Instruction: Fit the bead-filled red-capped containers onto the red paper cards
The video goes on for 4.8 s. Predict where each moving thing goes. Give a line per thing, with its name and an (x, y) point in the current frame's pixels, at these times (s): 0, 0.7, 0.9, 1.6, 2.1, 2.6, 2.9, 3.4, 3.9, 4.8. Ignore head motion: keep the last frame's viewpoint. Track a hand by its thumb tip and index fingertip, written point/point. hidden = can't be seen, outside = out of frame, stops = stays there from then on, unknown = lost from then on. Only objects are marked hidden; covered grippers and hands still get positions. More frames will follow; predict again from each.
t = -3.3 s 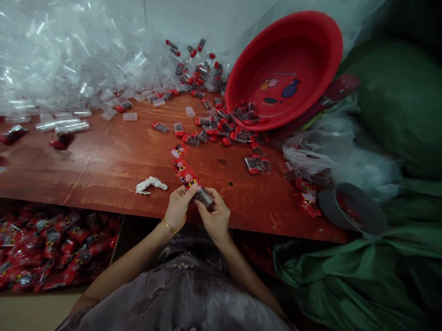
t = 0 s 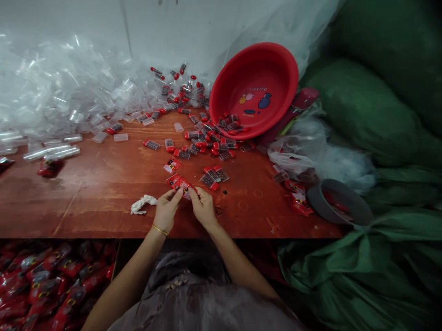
red-capped bead container: (209, 182) (209, 182) (210, 200) (209, 221) (209, 212) (196, 208) (194, 207) (185, 204) (177, 202) hidden
red printed card sleeve: (182, 186) (184, 194) (189, 197) (193, 203) (194, 198) (183, 196) (179, 197) (175, 193) (174, 197) hidden
left hand: (186, 190)/(184, 190) (184, 193)/(178, 197) (188, 196)/(182, 200) (195, 204)/(194, 205) (202, 209)/(198, 204) (197, 202)/(195, 202) (195, 201)/(199, 197) (191, 200)/(196, 200) (183, 201)/(189, 209) (162, 196)/(161, 189)
right hand: (189, 190)/(187, 199) (225, 197)/(223, 194) (206, 200)/(216, 201) (207, 223)/(206, 226) (204, 216)/(204, 220) (201, 207)/(198, 209) (197, 207)/(194, 207) (183, 211)/(186, 210) (177, 211)/(188, 213) (179, 185)/(186, 183)

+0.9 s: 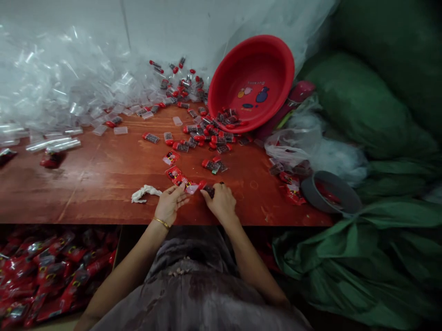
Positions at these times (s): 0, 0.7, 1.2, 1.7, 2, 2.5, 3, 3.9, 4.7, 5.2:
red-capped bead container: (207, 189) (206, 205) (206, 198) (193, 194) (192, 193) (183, 191) (176, 188) hidden hidden hidden
red printed card sleeve: (187, 186) (191, 190) (191, 186) (181, 184) (178, 185) (174, 181) (173, 185) hidden hidden hidden
red printed card sleeve: hidden hidden hidden hidden hidden hidden hidden (175, 175) (180, 172) (186, 162)
left hand: (186, 184)/(181, 189) (192, 191)/(192, 193) (199, 196)/(196, 191) (195, 189)/(193, 190) (192, 188)/(196, 186) (189, 187)/(194, 188) (182, 187)/(188, 196) (162, 185)/(161, 178) (182, 172)/(178, 169) (181, 170)/(177, 167)
right hand: (204, 190)/(214, 191) (204, 208)/(203, 212) (201, 203)/(201, 206) (198, 194)/(196, 197) (195, 194)/(192, 195) (182, 198)/(184, 198) (175, 197)/(186, 200) (178, 176)/(185, 174) (189, 172)/(186, 171) (192, 163)/(192, 167)

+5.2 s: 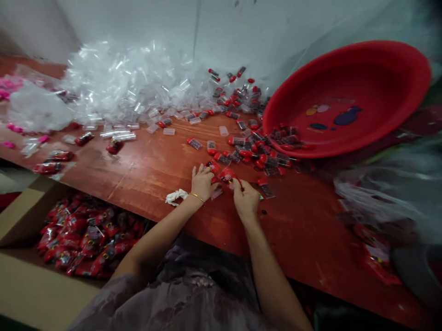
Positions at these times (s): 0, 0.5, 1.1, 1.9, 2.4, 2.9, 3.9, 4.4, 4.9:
red-capped bead container: (254, 196) (254, 196) (246, 202) (247, 236) (244, 233) (236, 220) (232, 212) (229, 209) (222, 204)
red printed card sleeve: (227, 176) (227, 186) (222, 198) (233, 211) (233, 211) (228, 205) (221, 197) (218, 198) (216, 197)
left hand: (219, 182)/(215, 177) (231, 192)/(228, 190) (223, 193)/(214, 198) (235, 207)/(230, 206) (241, 219)/(233, 214) (243, 215)/(234, 214) (238, 204)/(234, 207) (233, 205)/(235, 205) (230, 204)/(233, 211)
right hand: (234, 179)/(231, 182) (235, 191)/(229, 201) (245, 204)/(245, 193) (249, 228)/(238, 233) (247, 223)/(237, 233) (243, 223)/(234, 224) (234, 220)/(230, 224) (229, 217)/(226, 217) (219, 211)/(225, 221)

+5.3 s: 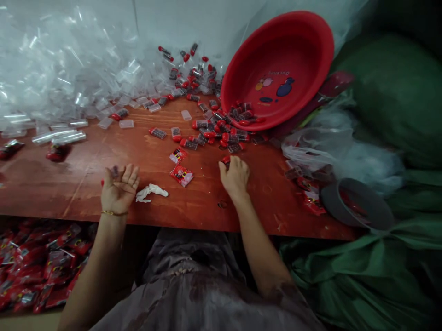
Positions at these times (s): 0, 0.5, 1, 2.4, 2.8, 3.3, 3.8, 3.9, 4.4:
red-capped bead container: (114, 175) (90, 179) stops
red printed card sleeve: (113, 177) (90, 181) stops
red-capped bead container: (227, 162) (223, 178) (226, 180) (224, 195) (216, 206) (213, 205) (215, 200) (215, 200) (209, 198)
red printed card sleeve: hidden hidden (180, 162) (194, 184) (195, 191) (195, 190) (194, 188) (195, 187) (190, 182)
left hand: (112, 168)/(129, 166) (188, 178)/(188, 173) (186, 178)/(185, 166) (197, 177)/(193, 185) (199, 183)/(197, 187) (197, 182)/(196, 187) (204, 188)/(199, 188) (207, 190)/(201, 188) (205, 188)/(203, 182)
right hand: (218, 165)/(222, 162) (220, 181)/(223, 172) (190, 173)/(188, 177) (231, 189)/(223, 195) (224, 206)/(217, 204) (219, 214)/(211, 203) (217, 207)/(209, 196) (216, 206)/(208, 195) (208, 205)/(209, 190)

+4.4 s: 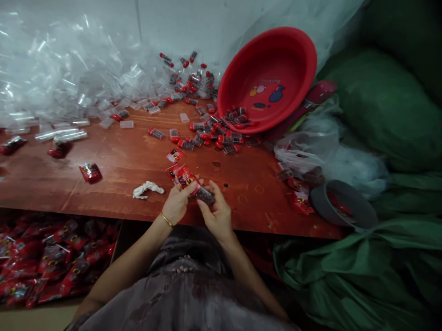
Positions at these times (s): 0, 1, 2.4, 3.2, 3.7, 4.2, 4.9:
red printed card sleeve: (185, 177) (193, 171) hidden hidden hidden hidden hidden
red-capped bead container: hidden hidden (217, 177) (210, 187) (211, 187) (208, 190) (205, 192)
left hand: (199, 183)/(198, 178) (193, 176)/(195, 183) (184, 186)/(184, 190) stops
right hand: (202, 200)/(203, 186) (205, 195)/(204, 193) (219, 187)/(207, 174) (214, 186)/(215, 185) (213, 189)/(216, 190) (211, 192)/(214, 193) (209, 195)/(211, 195)

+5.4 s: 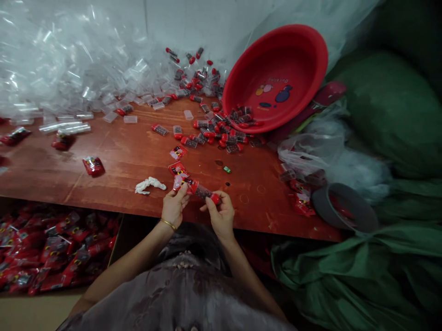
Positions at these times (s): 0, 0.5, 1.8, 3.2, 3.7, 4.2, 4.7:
bunch of red-capped bead containers: (213, 132) (213, 132) (213, 132) (213, 132) (207, 137) (204, 157) (203, 158)
left hand: (189, 183)/(186, 186) (189, 185)/(188, 185) (204, 194)/(201, 192) unknown
right hand: (208, 197)/(212, 195) (208, 198)/(213, 196) (210, 193)/(210, 193) (206, 149)/(207, 143) (207, 126)/(213, 116) (207, 122)/(207, 117) (184, 114)/(186, 112)

